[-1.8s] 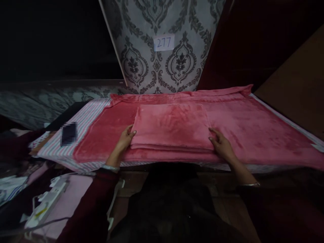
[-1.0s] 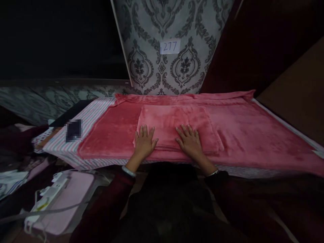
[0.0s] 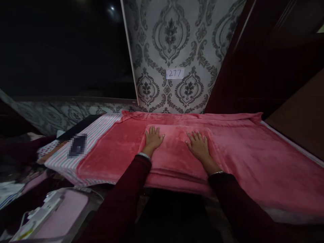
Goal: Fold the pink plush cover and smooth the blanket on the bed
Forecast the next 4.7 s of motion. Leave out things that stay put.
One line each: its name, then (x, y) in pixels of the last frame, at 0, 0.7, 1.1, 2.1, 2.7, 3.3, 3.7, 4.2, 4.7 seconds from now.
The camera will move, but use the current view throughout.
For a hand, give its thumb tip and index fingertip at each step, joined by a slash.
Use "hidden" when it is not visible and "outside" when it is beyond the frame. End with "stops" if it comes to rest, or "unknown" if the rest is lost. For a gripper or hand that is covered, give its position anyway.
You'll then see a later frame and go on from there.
left hand: (163, 135)/(158, 128) (179, 144)/(173, 134) (174, 149)/(168, 138) (184, 136)/(180, 128) (173, 132)/(170, 124) (174, 134)/(172, 127) (172, 132)/(167, 126) (191, 155)/(189, 143) (168, 162)/(164, 149)
right hand: (187, 141)/(187, 134) (188, 141)/(188, 133) (188, 141)/(188, 134) (187, 141)/(187, 134) (188, 140)/(187, 132) (182, 133)/(182, 127) (204, 137)/(205, 131) (195, 149)/(191, 141) (196, 157)/(196, 148)

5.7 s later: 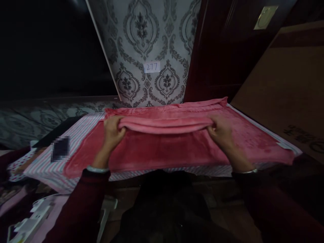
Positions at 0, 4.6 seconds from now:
folded pink plush cover: (165, 125) (174, 129)
right hand: (209, 125)/(202, 118) (202, 141)/(208, 128)

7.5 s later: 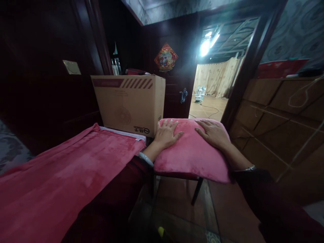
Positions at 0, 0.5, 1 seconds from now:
left hand: (182, 132)/(178, 122) (136, 164)/(140, 150) outside
right hand: (195, 128)/(194, 121) (198, 126)/(198, 118) (121, 214)/(115, 212)

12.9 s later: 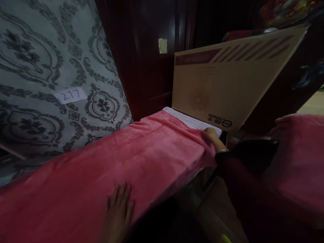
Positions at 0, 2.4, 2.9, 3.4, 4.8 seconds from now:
large pink plush blanket: (111, 175) (130, 157) (132, 156) hidden (133, 156)
left hand: (127, 202)/(129, 187) (130, 162)/(130, 155) (129, 165)/(130, 157) stops
right hand: (202, 131)/(204, 131) (173, 116)/(174, 114) (168, 114)/(169, 114) unknown

